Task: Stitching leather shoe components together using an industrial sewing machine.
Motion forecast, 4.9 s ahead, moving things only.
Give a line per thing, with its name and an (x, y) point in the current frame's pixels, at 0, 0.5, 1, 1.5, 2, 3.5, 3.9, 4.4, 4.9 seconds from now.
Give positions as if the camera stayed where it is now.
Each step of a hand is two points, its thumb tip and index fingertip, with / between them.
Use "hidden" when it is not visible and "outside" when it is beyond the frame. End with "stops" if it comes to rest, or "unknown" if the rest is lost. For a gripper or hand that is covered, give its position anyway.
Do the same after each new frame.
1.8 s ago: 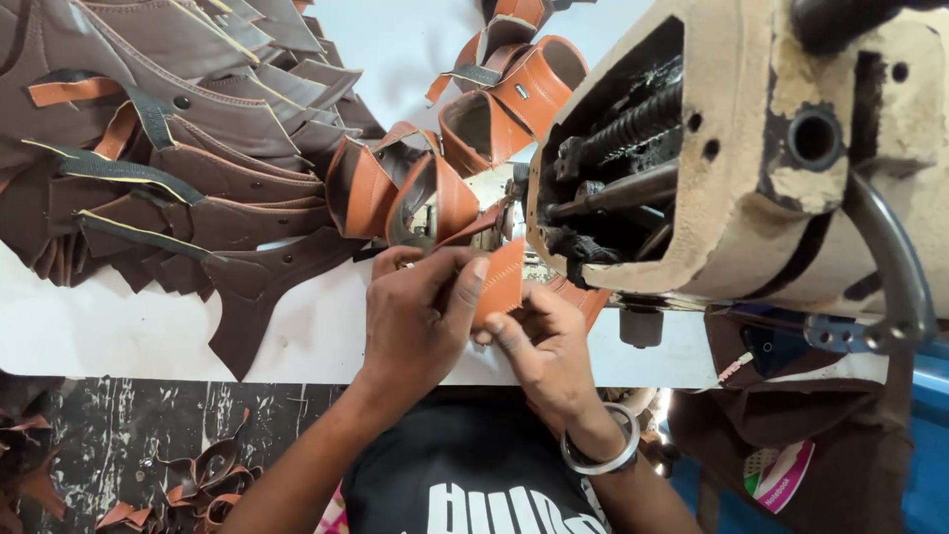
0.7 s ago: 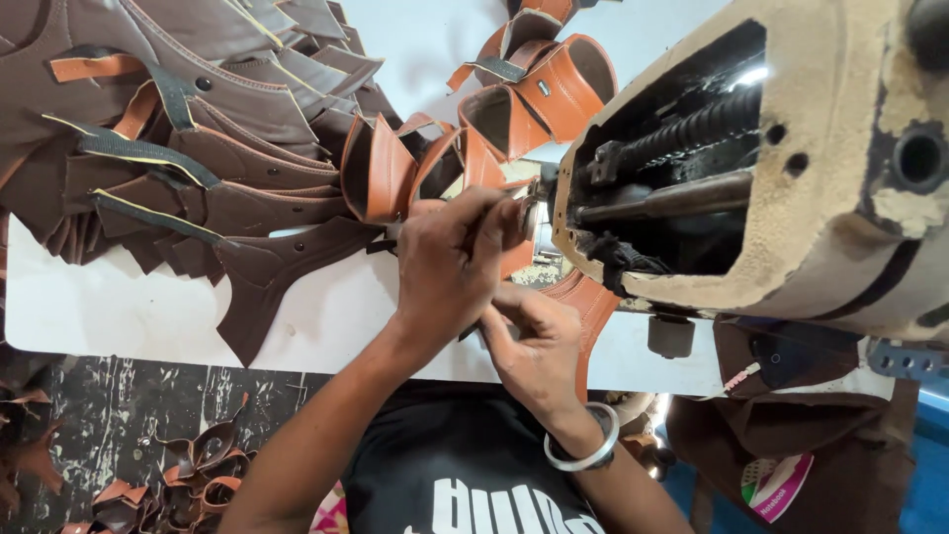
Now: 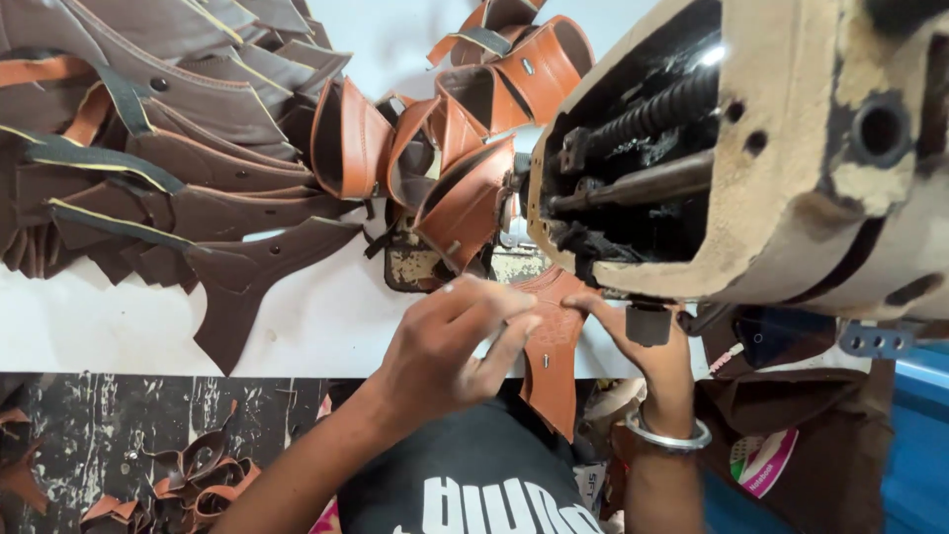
tan leather sandal upper: (549, 329) (500, 348) (399, 169) (410, 110) (365, 183) (479, 258) (482, 242) (477, 185) (457, 190)
tan leather sandal upper: hidden hidden hidden hidden (552, 297) (552, 297) (552, 297) (552, 297) (534, 324)
tan leather sandal upper: (350, 138) (350, 138) (350, 138) (350, 138) (350, 138) (350, 138) (350, 138) (350, 138) (347, 90)
tan leather sandal upper: (433, 145) (433, 145) (433, 145) (433, 145) (433, 145) (433, 145) (433, 145) (433, 145) (413, 107)
left hand: (524, 319)/(520, 303) (514, 351)/(490, 331) (474, 242)/(474, 240) (487, 188)/(485, 187) (445, 207)/(462, 203) (479, 240)/(459, 262) (480, 219)/(484, 220) (486, 153)/(482, 154) (394, 190)/(384, 144)
right hand: (596, 301)/(592, 283) (641, 319)/(668, 310) (510, 298)/(512, 265) (516, 262)/(519, 235) (463, 333)/(459, 303) (456, 336)/(465, 334) (453, 320)/(457, 316) (458, 268)/(454, 257) (565, 300)/(584, 296)

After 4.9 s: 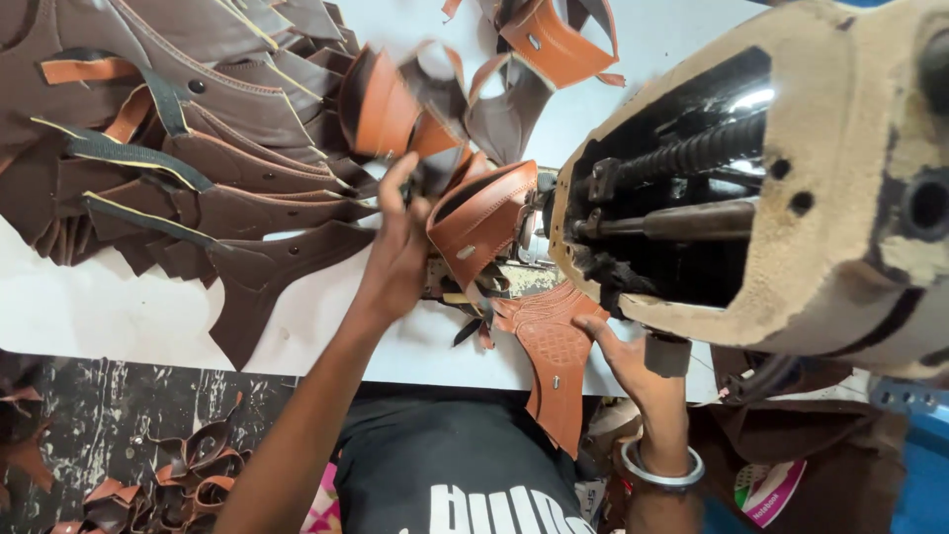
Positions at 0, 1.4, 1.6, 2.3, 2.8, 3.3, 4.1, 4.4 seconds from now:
tan leather sandal upper: (552, 341) (418, 283) (423, 213) (432, 102) (432, 261) (462, 258) (496, 275) (496, 276)
left hand: (418, 202)/(408, 155) (506, 334)/(484, 314) (492, 273)/(476, 247) (513, 178)/(496, 171) (453, 258)/(489, 269) (522, 371)/(513, 337) (495, 250)/(495, 248) (497, 255)/(489, 258)
right hand: (580, 316)/(599, 313) (544, 364)/(559, 331) (509, 339)/(525, 298) (529, 281)/(533, 254) (425, 368)/(424, 305) (487, 386)/(468, 352) (467, 337)/(473, 337) (463, 340)/(471, 343)

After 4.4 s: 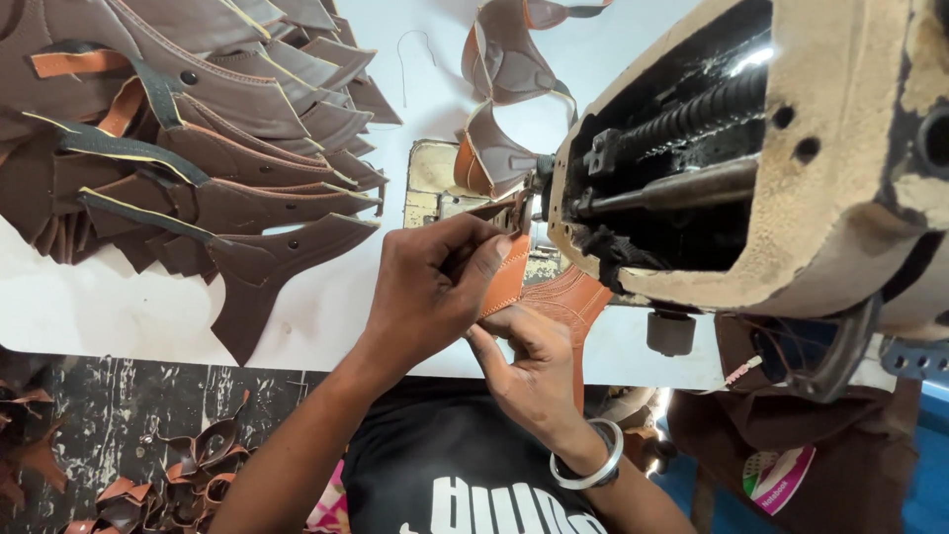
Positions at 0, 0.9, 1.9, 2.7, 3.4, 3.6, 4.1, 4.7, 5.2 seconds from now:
tan leather sandal upper: (501, 264) (521, 184) (505, 134) stops
tan leather sandal upper: (571, 304) (571, 304) (562, 332) (420, 285) (426, 147) (428, 101) (424, 259) (479, 280) (492, 275)
left hand: (502, 241)/(495, 245) (522, 153)/(521, 158) (595, 454)/(593, 425) (513, 350)/(504, 338) (500, 215)/(500, 201) (505, 181)/(502, 186) (466, 249)/(500, 265) (510, 335)/(513, 326) (484, 250)/(473, 270)
right hand: (469, 330)/(477, 333) (492, 268)/(485, 259) (622, 294)/(633, 286) (566, 336)/(578, 309) (518, 285)/(524, 260) (528, 272)/(534, 243) (429, 353)/(431, 321) (529, 341)/(522, 342) (470, 337)/(479, 342)

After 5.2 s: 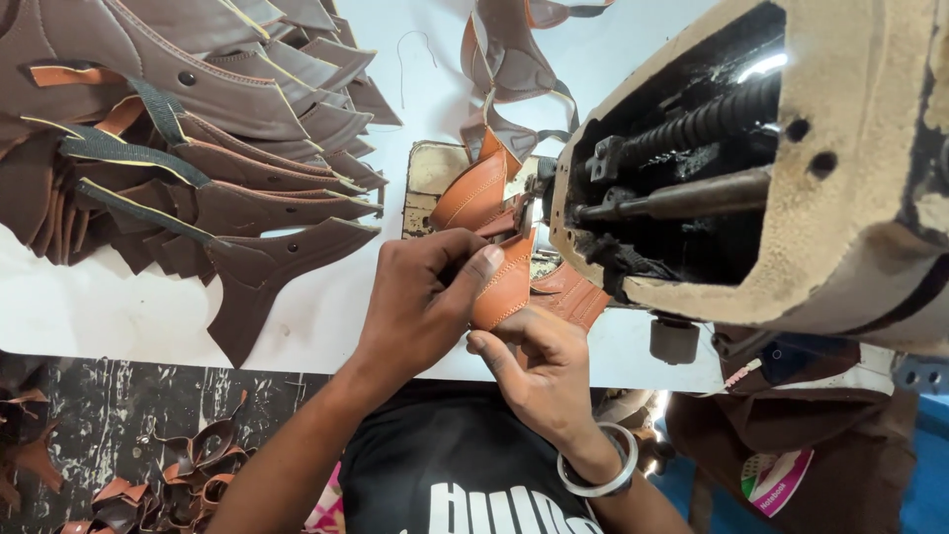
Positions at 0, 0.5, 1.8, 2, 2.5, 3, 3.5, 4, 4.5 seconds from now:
tan leather sandal upper: (501, 274) (502, 239) (452, 192) stops
tan leather sandal upper: (571, 300) (571, 300) (457, 325) (430, 215) (435, 157) (455, 78) (439, 279) (516, 287) (513, 268)
left hand: (492, 249)/(480, 269) (499, 209)/(507, 206) (561, 422)/(517, 313) (496, 279)/(490, 273) (502, 239)/(502, 230) (522, 166)/(509, 177) (536, 330)/(547, 342) (514, 285)/(515, 283) (501, 241)/(497, 247)
right hand: (475, 336)/(484, 342) (482, 298)/(486, 306) (584, 353)/(601, 337) (531, 319)/(541, 294) (521, 293)/(527, 276) (533, 281)/(536, 255) (437, 401)/(430, 355) (524, 312)/(514, 326) (484, 320)/(486, 328)

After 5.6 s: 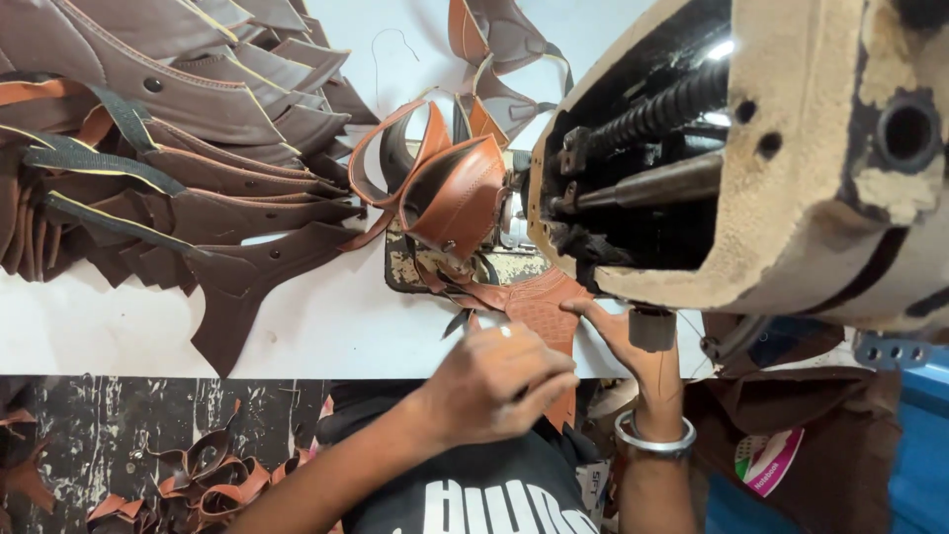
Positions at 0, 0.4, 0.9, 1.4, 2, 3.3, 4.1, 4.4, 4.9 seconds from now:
tan leather sandal upper: (546, 311) (540, 324) (409, 251) (383, 158) (402, 74) (481, 261) (487, 208) (500, 178) (460, 197)
tan leather sandal upper: hidden hidden (562, 285) (562, 285) (562, 285) (562, 285) (562, 285) (562, 285) (545, 322)
left hand: (566, 378)/(560, 369) (580, 440)/(577, 422) (486, 313)/(479, 289) (463, 228)/(458, 225) (481, 153)/(461, 151) (479, 257)/(471, 266) (483, 169)/(476, 200) (498, 149)/(490, 160) (495, 288)/(493, 262)
right hand: (569, 305)/(606, 301) (614, 297)/(609, 290) (535, 330)/(550, 316) (497, 285)/(502, 276) (510, 258)/(511, 238) (479, 302)/(476, 293) (466, 281)/(463, 278) (481, 273)/(474, 259) (605, 291)/(594, 281)

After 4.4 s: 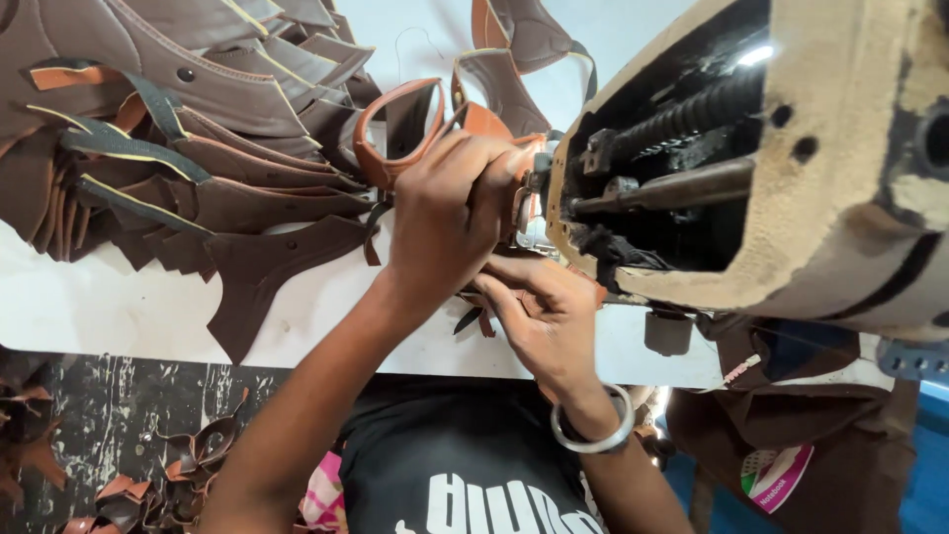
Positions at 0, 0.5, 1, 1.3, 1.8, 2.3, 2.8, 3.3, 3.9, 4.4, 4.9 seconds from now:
tan leather sandal upper: (516, 185) (476, 203) stops
tan leather sandal upper: (586, 289) (555, 328) (458, 337) (419, 187) (423, 131) (378, 141) (425, 312) (488, 289) (493, 274) (500, 254) (501, 200)
left hand: (516, 157)/(507, 167) (508, 294)/(507, 268) (542, 369)/(548, 306) (483, 264)/(485, 253) (492, 215)/(491, 207) (480, 178)/(473, 178) (556, 393)/(560, 391) (511, 324)/(510, 317) (497, 241)/(488, 247) (494, 212)/(492, 225) (501, 168)/(490, 163)
right hand: (493, 278)/(487, 264) (616, 299)/(605, 289) (595, 322)/(614, 320) (518, 319)/(517, 306) (518, 284)/(520, 268) (503, 295)/(497, 283) (445, 397)/(423, 378) (523, 336)/(528, 342) (479, 313)/(476, 321) (478, 305)/(474, 320) (487, 279)/(481, 271)

